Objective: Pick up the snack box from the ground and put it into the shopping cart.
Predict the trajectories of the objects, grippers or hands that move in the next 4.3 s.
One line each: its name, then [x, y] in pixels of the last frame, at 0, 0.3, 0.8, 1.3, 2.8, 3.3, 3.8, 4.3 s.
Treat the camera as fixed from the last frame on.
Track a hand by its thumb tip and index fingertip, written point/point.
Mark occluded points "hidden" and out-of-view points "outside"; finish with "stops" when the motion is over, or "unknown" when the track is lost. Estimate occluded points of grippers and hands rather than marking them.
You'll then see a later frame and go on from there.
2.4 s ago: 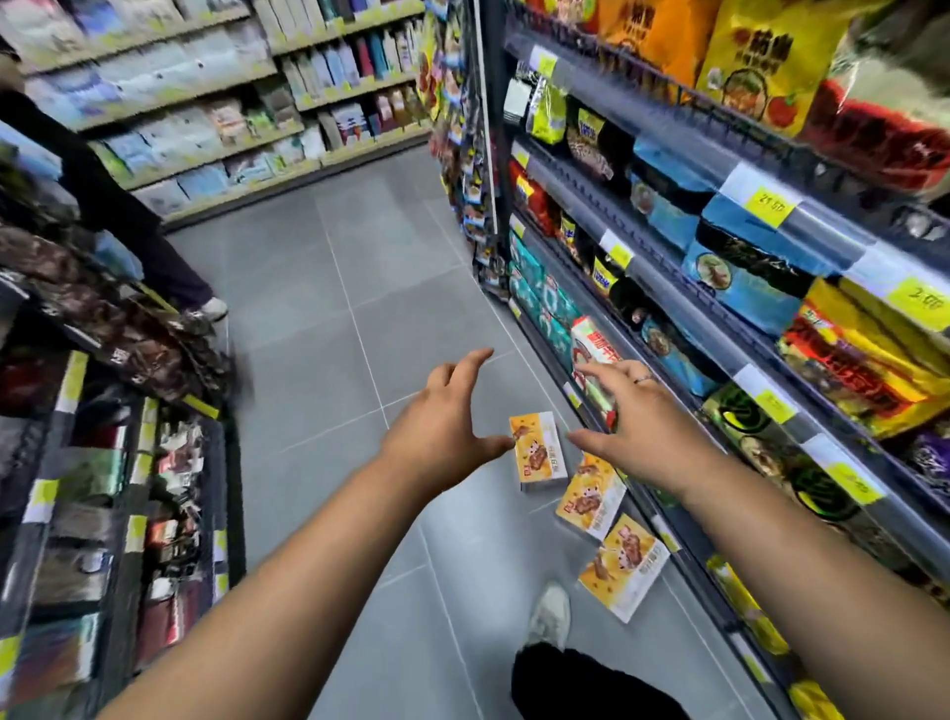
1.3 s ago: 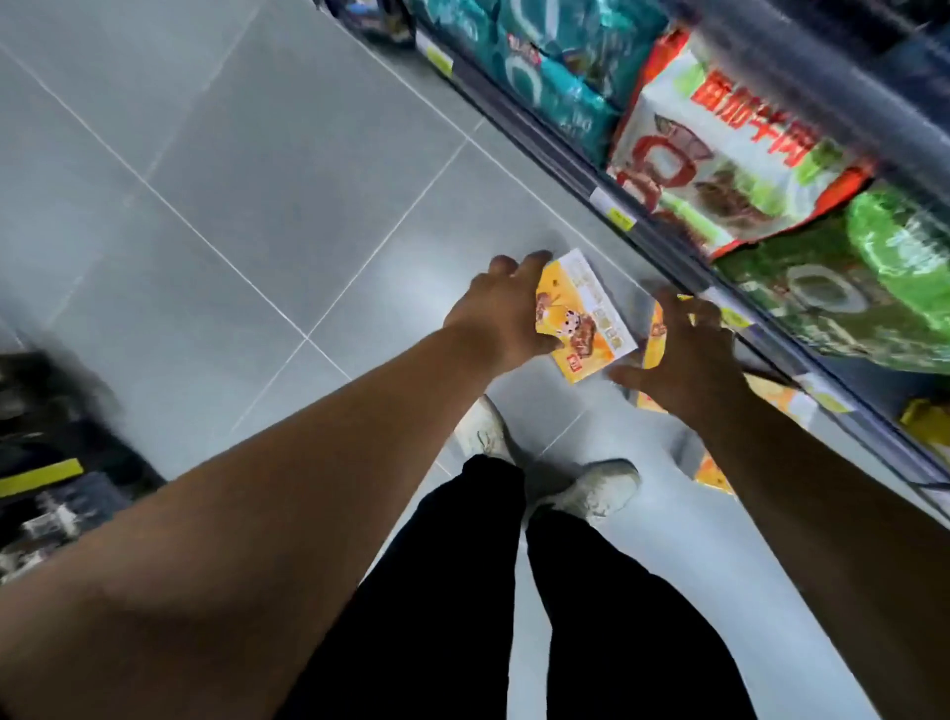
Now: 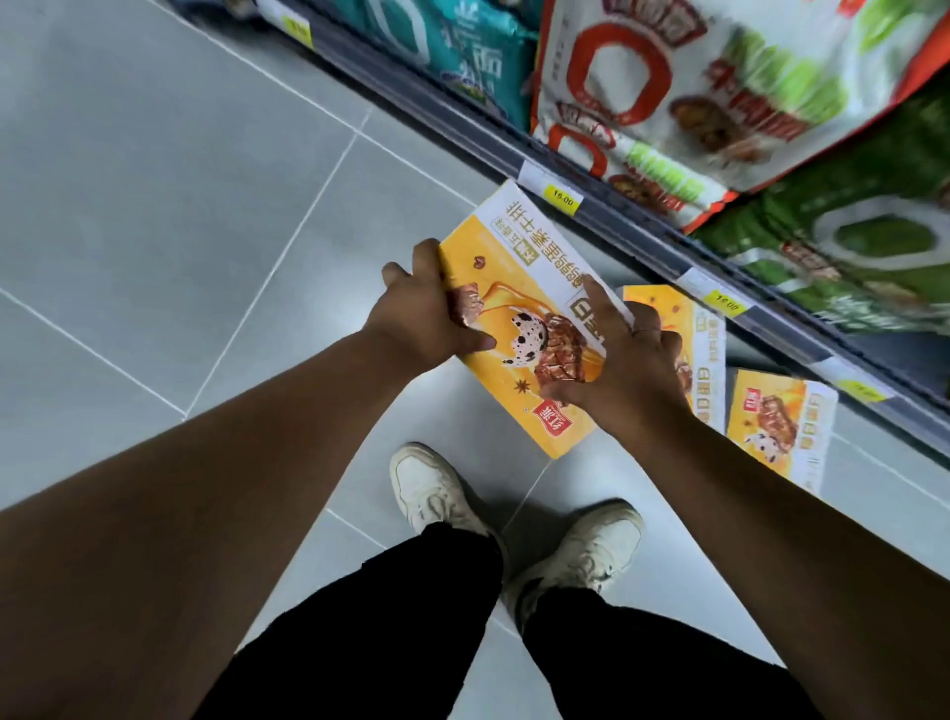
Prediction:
yellow and white snack box: [531, 316] [596, 300] hidden hidden hidden hidden hidden hidden
left hand: [488, 345]/[439, 250] [511, 420]/[329, 118] unknown
right hand: [545, 389]/[596, 273] [682, 500]/[873, 101] unknown

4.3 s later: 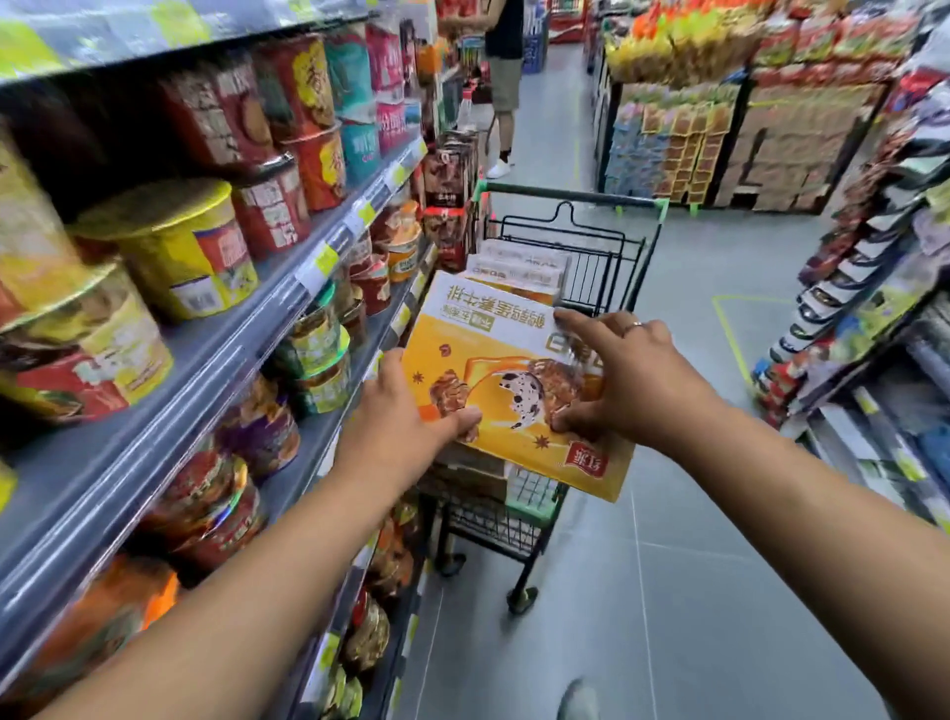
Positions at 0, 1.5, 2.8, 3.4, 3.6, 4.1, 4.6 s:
yellow and white snack box: [517, 383] [504, 251] hidden hidden hidden hidden hidden
left hand: [479, 405]/[399, 342] [479, 252]/[448, 232] [224, 679]/outside unknown
right hand: [550, 421]/[559, 306] [522, 257]/[519, 230] [285, 631]/[48, 493] unknown

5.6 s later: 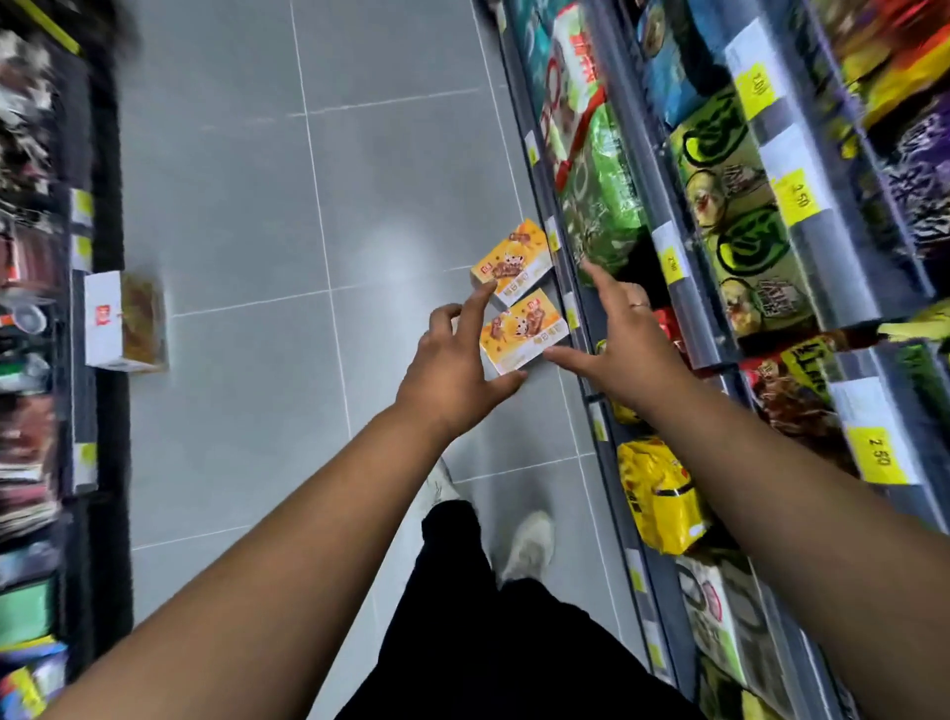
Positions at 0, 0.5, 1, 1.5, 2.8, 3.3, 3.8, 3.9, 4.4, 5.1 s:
yellow and white snack box: [522, 331] [522, 331] [516, 335] [511, 339] outside hidden hidden hidden hidden hidden
left hand: [524, 372]/[485, 280] [492, 333]/[460, 284] [503, 352]/[472, 319] [499, 346]/[474, 322] outside unknown
right hand: [546, 350]/[587, 257] [519, 324]/[543, 274] [519, 337]/[528, 291] [517, 333]/[528, 290] [16, 82]/outside unknown

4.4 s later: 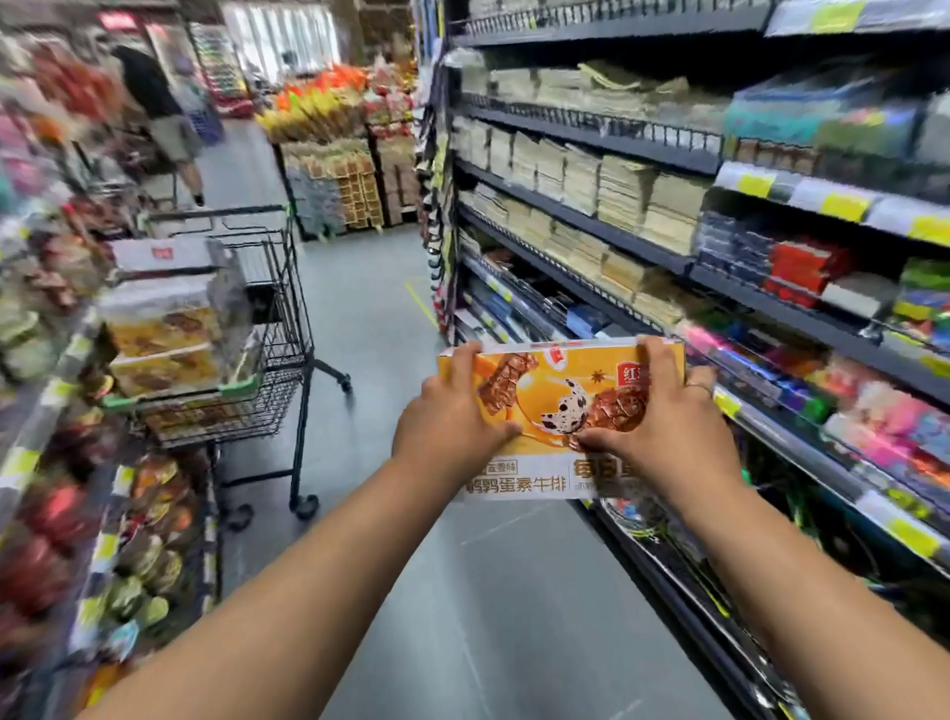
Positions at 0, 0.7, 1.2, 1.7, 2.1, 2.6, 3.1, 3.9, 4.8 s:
yellow and white snack box: [561, 417] [270, 338] [189, 268] [166, 241] [148, 237] [143, 235] [144, 225] [144, 195] hidden
left hand: [523, 419]/[477, 341] [239, 348]/[186, 306] [168, 280]/[123, 244] [149, 254]/[110, 231] [134, 250]/[105, 228] [132, 253]/[104, 221] [136, 247]/[91, 217] [56, 238]/outside outside
right hand: [574, 437]/[644, 341] [282, 344]/[305, 277] [214, 272]/[224, 226] [189, 246]/[191, 211] [169, 243]/[181, 216] [173, 246]/[181, 219] [170, 238]/[168, 205] [62, 233]/[34, 194] outside

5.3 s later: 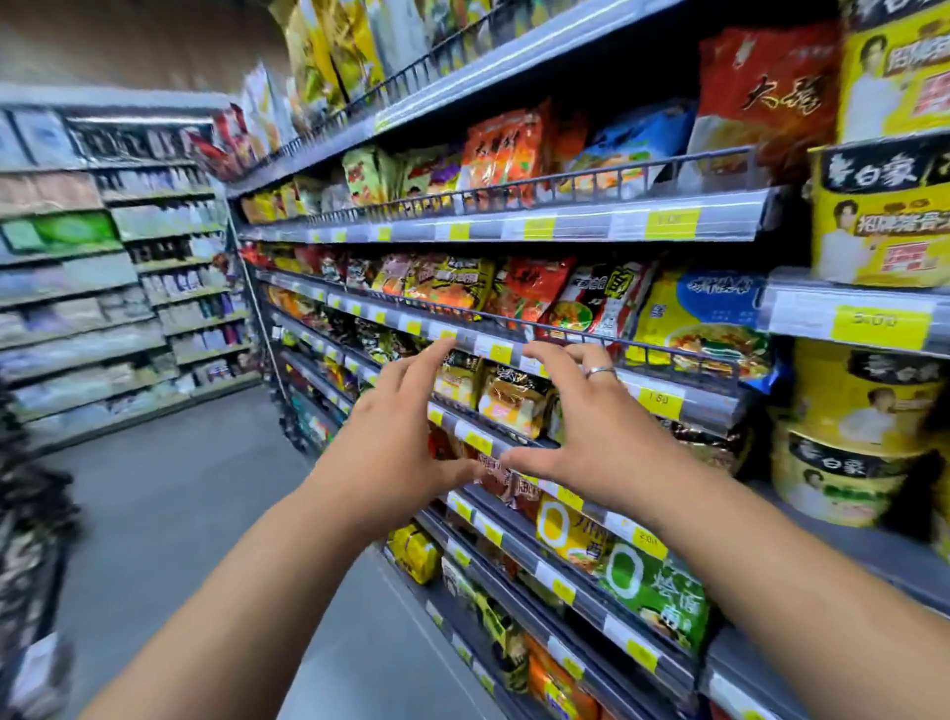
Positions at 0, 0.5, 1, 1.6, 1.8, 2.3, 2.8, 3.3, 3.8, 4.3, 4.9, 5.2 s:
yellow and white snack box: [329, 523] [329, 523] [329, 523] [329, 523] [329, 523] [329, 523] [329, 523] [329, 523] [329, 523] [331, 522] [299, 506] [278, 463]
left hand: [483, 465]/[449, 326] [270, 440]/[214, 311] [145, 406]/[97, 305] [193, 357]/[158, 298] [200, 353]/[169, 302] [187, 370]/[171, 334] [213, 402]/[208, 381] [265, 416]/[258, 409] [294, 476]/[288, 468] [319, 521]/[320, 509] [285, 507]/[285, 491] [264, 465]/[263, 448]
right hand: [487, 457]/[508, 344] [264, 421]/[284, 323] [148, 394]/[165, 322] [197, 354]/[202, 309] [204, 347]/[208, 308] [197, 365]/[206, 338] [232, 396]/[243, 377] [266, 421]/[279, 409] [297, 480]/[312, 470] [319, 525]/[337, 508] [288, 511]/[303, 491] [267, 469]/[282, 449]

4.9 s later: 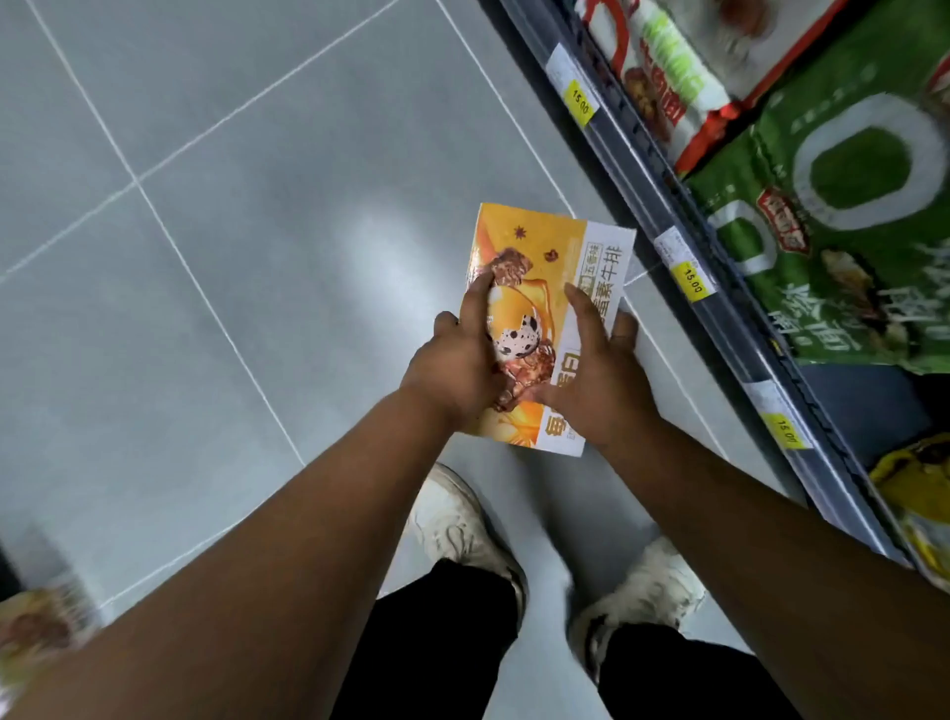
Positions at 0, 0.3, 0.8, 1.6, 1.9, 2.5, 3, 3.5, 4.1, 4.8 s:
yellow and white snack box: [542, 330] [519, 242] hidden hidden hidden hidden hidden hidden hidden hidden
left hand: [507, 374]/[482, 267] [450, 361]/[344, 53] unknown
right hand: [526, 395]/[569, 283] [492, 416]/[595, 111] unknown

